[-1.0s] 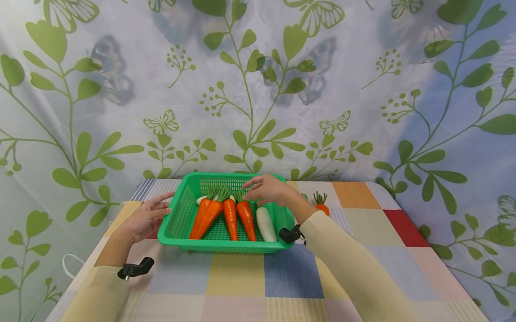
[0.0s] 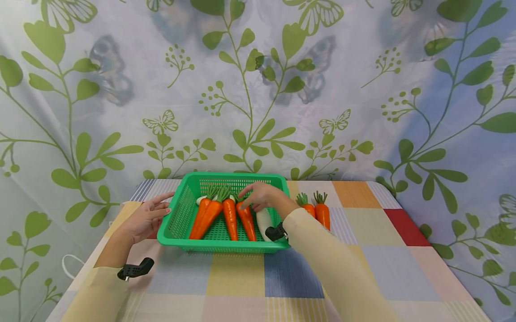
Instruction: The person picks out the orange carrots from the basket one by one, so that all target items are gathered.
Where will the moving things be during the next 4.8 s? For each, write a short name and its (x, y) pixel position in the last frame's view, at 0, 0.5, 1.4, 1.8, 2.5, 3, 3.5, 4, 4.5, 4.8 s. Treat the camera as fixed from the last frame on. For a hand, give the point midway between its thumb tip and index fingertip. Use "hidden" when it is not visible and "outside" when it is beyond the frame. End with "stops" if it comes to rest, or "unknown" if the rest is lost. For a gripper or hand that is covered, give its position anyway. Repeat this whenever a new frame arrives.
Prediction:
orange carrot: (246, 218) (246, 219) (246, 218) (247, 216) (249, 213) (252, 209) (259, 203) (272, 200) (288, 199) (302, 203)
right hand: (242, 204) (241, 207) (242, 209) (243, 207) (246, 201) (250, 194) (259, 186) (275, 183) (294, 182) (310, 185)

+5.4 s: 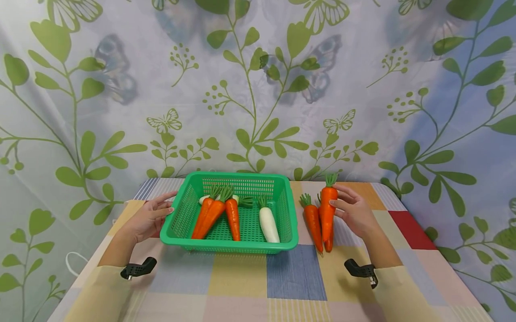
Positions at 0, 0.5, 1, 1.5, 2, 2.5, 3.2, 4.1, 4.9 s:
orange carrot: (327, 211) (339, 220) (341, 225) stops
right hand: (336, 193) (346, 202) (346, 208) (344, 209) (343, 210) (343, 209) (343, 209) (344, 208) (344, 200)

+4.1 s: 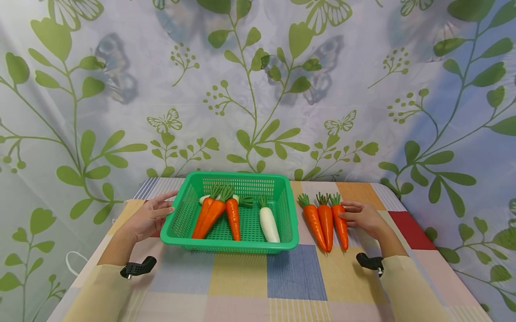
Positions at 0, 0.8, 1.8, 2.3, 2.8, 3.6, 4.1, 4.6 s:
right hand: (344, 209) (345, 200) (306, 194) (291, 192) (274, 194) (245, 195) (234, 197) (225, 202)

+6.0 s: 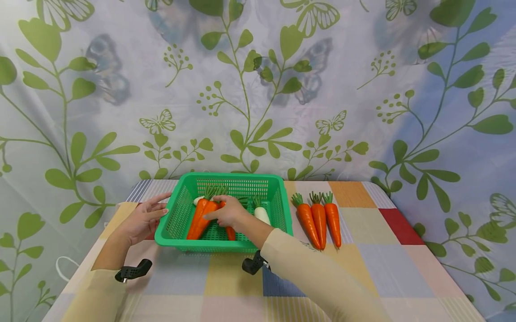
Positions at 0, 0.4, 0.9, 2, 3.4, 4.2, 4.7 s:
orange carrot: (204, 219) (203, 218) (203, 217) (202, 217) (214, 208) (231, 202) (246, 198)
right hand: (211, 208) (210, 209) (207, 208) (205, 206) (217, 193) (234, 186) (252, 181)

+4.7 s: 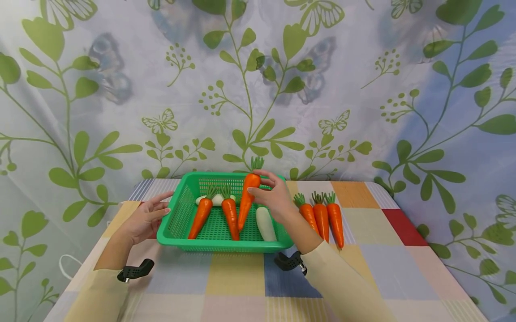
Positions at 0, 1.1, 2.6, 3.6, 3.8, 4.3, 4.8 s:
orange carrot: (248, 198) (305, 204) (352, 221) (350, 223) stops
right hand: (254, 181) (314, 185) (356, 203) (351, 207) (352, 208) (353, 207) (355, 200)

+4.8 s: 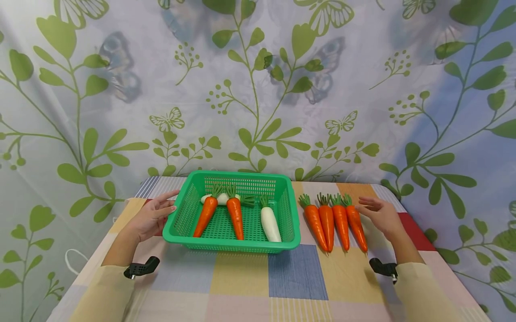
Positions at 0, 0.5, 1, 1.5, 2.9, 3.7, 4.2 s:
right hand: (362, 202) (349, 198) (330, 197) (311, 197) (261, 190) (242, 192) (239, 195)

